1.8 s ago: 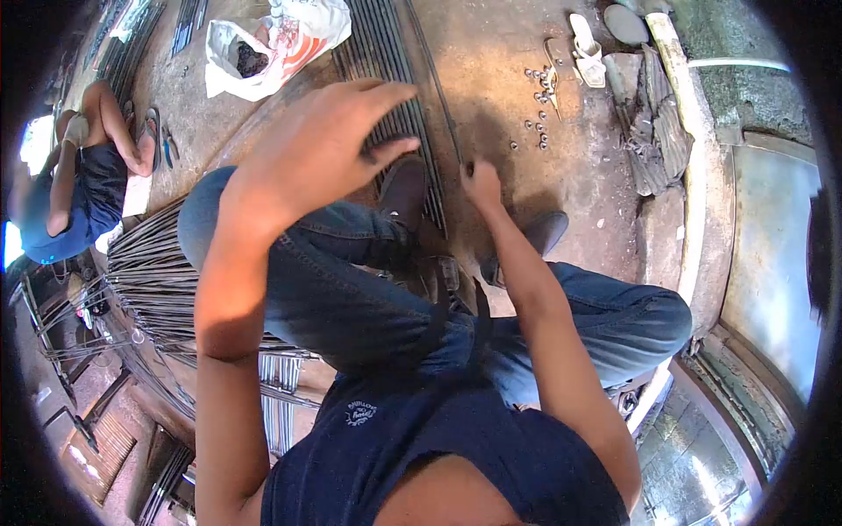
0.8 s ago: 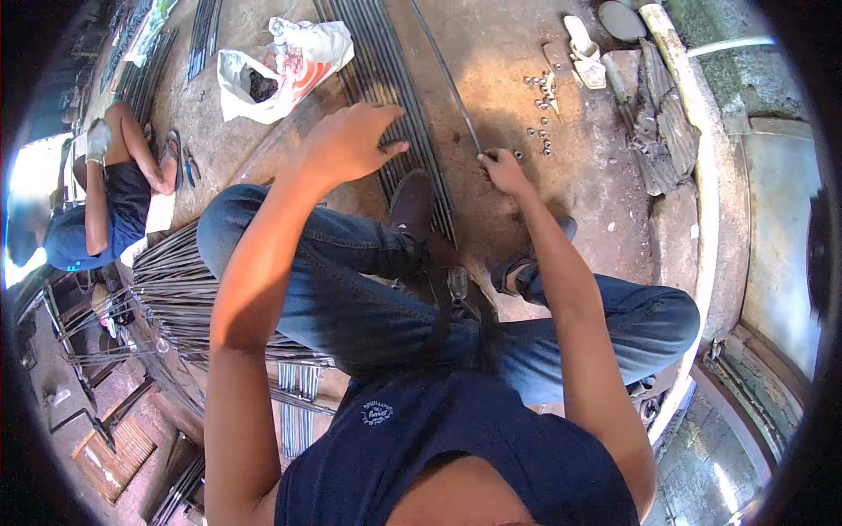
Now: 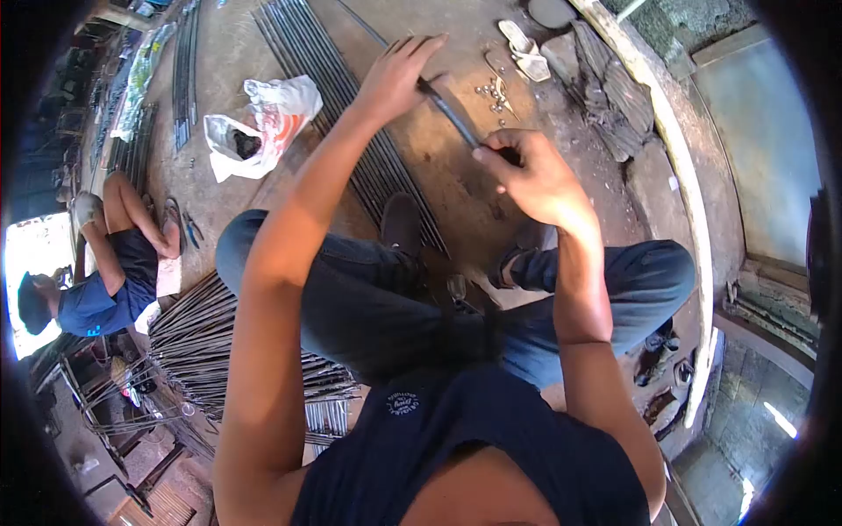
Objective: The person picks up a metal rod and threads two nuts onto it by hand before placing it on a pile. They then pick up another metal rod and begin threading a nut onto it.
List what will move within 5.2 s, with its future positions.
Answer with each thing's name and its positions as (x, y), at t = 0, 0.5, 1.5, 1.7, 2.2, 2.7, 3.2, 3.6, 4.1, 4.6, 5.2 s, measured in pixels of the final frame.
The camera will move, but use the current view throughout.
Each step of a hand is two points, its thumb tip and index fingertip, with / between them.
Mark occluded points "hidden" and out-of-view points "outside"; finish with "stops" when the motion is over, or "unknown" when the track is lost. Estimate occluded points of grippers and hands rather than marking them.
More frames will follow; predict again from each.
long threaded metal rod: (403, 58) (417, 77) (494, 22) (510, 35) (504, 36) (503, 37) (509, 45) (510, 47) (506, 43) (508, 54) (511, 58)
steel hex nut: hidden hidden (682, 173) (690, 172) (687, 172) (684, 174) (679, 176) (675, 175) (678, 176) (666, 176) (663, 188)
left hand: (443, 77)/(442, 35) (452, 86)/(450, 60) (558, 19)/outside (572, 35)/(547, 3) (565, 32)/(540, 2) (568, 37)/(540, 8) (569, 43)/(545, 15) (569, 47)/(544, 19) (567, 41)/(541, 14) (568, 53)/(547, 25) (566, 63)/(549, 33)
right hand: (481, 153)/(489, 154) (481, 167)/(481, 156) (671, 188)/(693, 168) (681, 188)/(699, 167) (678, 186)/(698, 166) (675, 185)/(695, 166) (670, 181)/(686, 177) (662, 179)/(683, 177) (665, 184)/(689, 168) (659, 178)/(677, 177) (658, 191)/(669, 194)

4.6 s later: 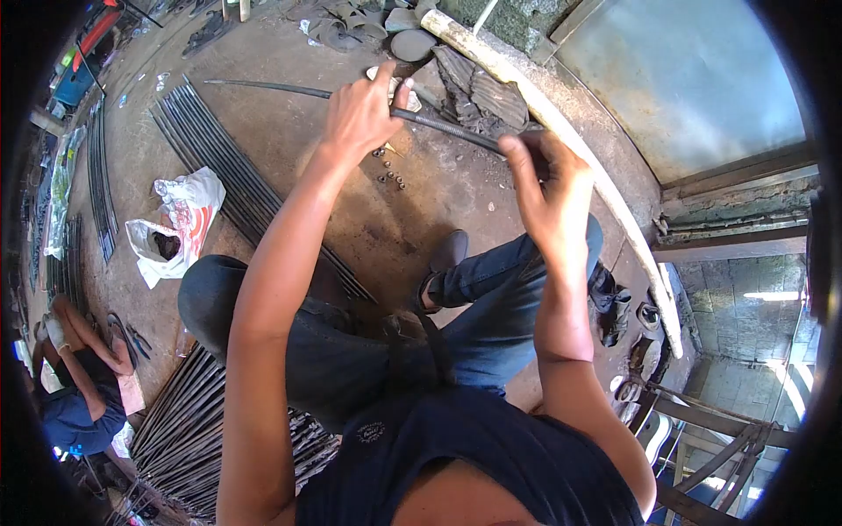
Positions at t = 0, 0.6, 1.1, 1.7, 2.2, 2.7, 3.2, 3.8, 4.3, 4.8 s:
steel hex nut: (509, 147) (514, 158) (509, 156) (503, 160) (489, 147) (485, 148) (482, 159) (480, 162) (476, 160) (473, 164)
left hand: (408, 83)/(388, 65) (409, 92)/(391, 71) (408, 89)/(390, 70) (405, 94)/(391, 73) (405, 88)/(388, 69) (402, 92)/(387, 71) (408, 99)/(393, 78) (407, 104)/(392, 86) stops
right hand: (503, 152)/(521, 144) (507, 163)/(524, 162) (502, 173)/(517, 160) (501, 177)/(515, 156) (499, 205)/(506, 141) (493, 176)/(500, 130) (479, 173)/(488, 152) (471, 173)/(491, 147) (471, 172)/(489, 153) (466, 171)/(484, 132)

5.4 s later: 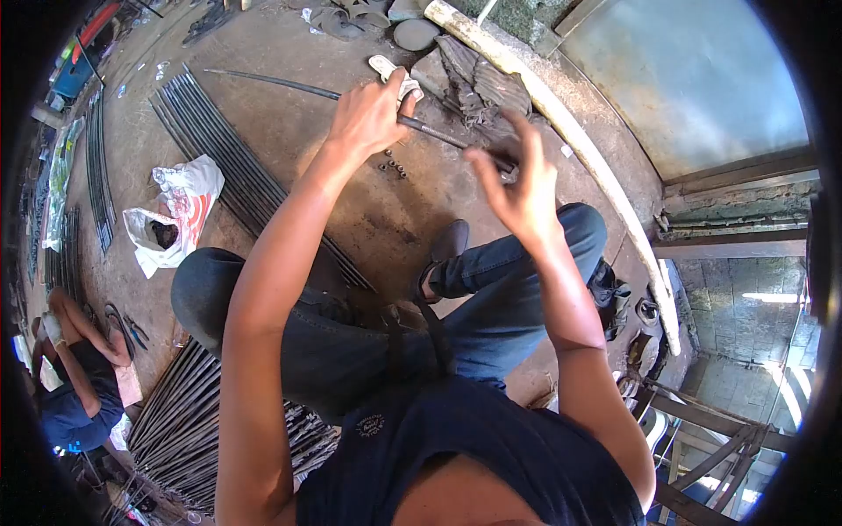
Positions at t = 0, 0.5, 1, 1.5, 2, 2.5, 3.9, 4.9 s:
long threaded metal rod: (364, 105) (366, 107) (367, 109) (369, 112) (369, 114) (362, 80) (367, 85) (361, 95)
steel hex nut: (472, 150) (471, 153) (469, 156) (469, 156) (464, 158) (471, 113) (470, 119) (463, 131)
steel hex nut: hidden hidden hidden hidden hidden hidden (531, 149) (513, 155)
left hand: (413, 96)/(399, 72) (412, 101)/(399, 77) (414, 104)/(400, 81) (415, 108)/(400, 87) (416, 109)/(403, 87) (399, 90)/(408, 60) (396, 101)/(409, 81) (400, 100)/(397, 90)
right hand: (478, 158)/(503, 108) (475, 154)/(497, 110) (459, 161)/(485, 118) (463, 164)/(489, 122) (525, 143)/(529, 119) (416, 184)/(413, 186) (527, 166)/(540, 146) (515, 151)/(519, 149)

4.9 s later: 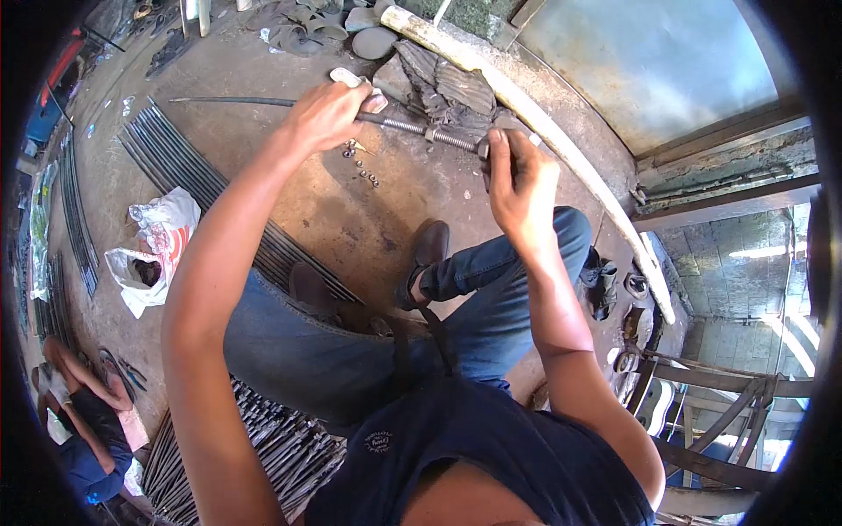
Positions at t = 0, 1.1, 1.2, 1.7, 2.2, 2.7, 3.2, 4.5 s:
steel hex nut: (430, 133) (425, 147) (426, 148) (425, 145) (422, 156) (422, 141) (424, 142) (421, 135)
steel hex nut: (483, 150) (473, 159) (471, 162) (467, 157) (454, 168) (450, 149) (449, 148) (429, 138)
right hand: (484, 146)/(488, 143) (470, 174)/(482, 139) (471, 186)/(487, 146) (470, 193)/(503, 152) (479, 210)/(494, 183) (473, 208)/(493, 171) (482, 200)/(505, 158) (482, 198)/(507, 159)

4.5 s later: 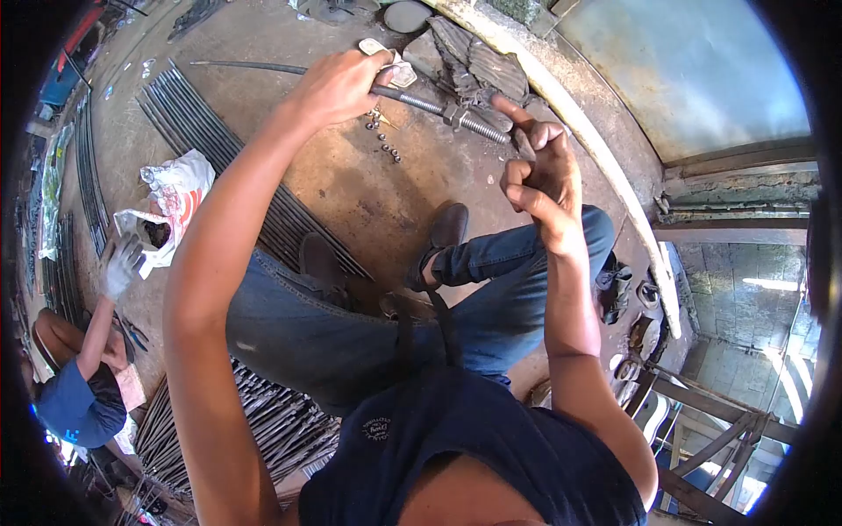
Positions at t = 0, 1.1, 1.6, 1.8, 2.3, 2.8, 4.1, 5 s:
long threaded metal rod: (339, 79) outside (259, 3) (280, 14) (312, 35) (280, 88) (320, 122) (354, 65)
right hand: (510, 190)/(542, 150) (391, 135)/(394, 133) unknown

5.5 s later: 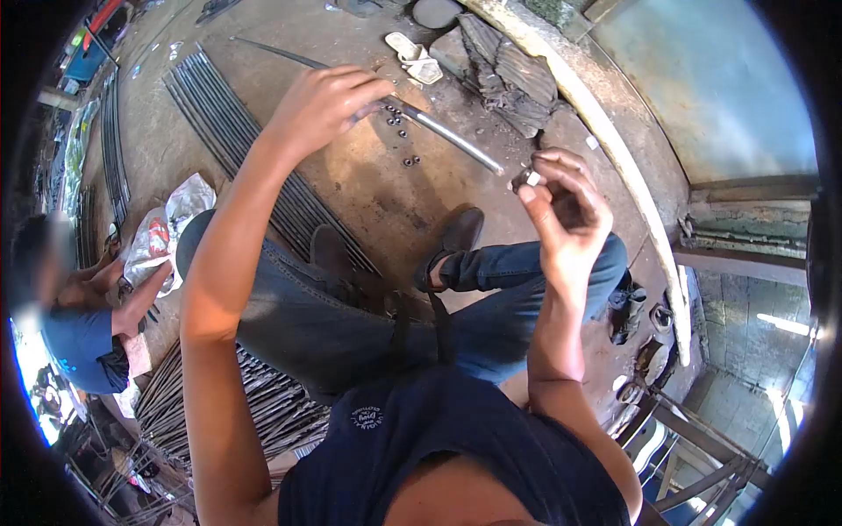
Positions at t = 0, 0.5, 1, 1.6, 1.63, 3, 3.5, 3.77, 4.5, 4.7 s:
long threaded metal rod: (358, 85) (350, 84) (350, 85) (360, 89) (360, 89) (361, 118) (364, 121) (365, 122) (368, 125) (369, 127)
steel hex nut: (531, 179) (501, 181) (498, 183) (500, 182) (500, 182) (479, 217) stops
left hand: (370, 104)/(388, 89) (361, 110)/(382, 92) (368, 114)/(388, 96) (369, 114)/(400, 97) (368, 114)/(398, 97) (351, 91)/(371, 74) (351, 93)/(375, 74) (353, 95)/(373, 81) (356, 97)/(377, 83) (357, 98)/(382, 81)
right hand: (519, 186)/(531, 162) (498, 200)/(509, 175) (491, 194)/(513, 180) (493, 190)/(505, 175) (493, 189)/(505, 173) (472, 223)/(488, 229) (478, 215)/(488, 236) (477, 217)/(492, 235) (474, 234)/(487, 223) (470, 234)/(486, 229)

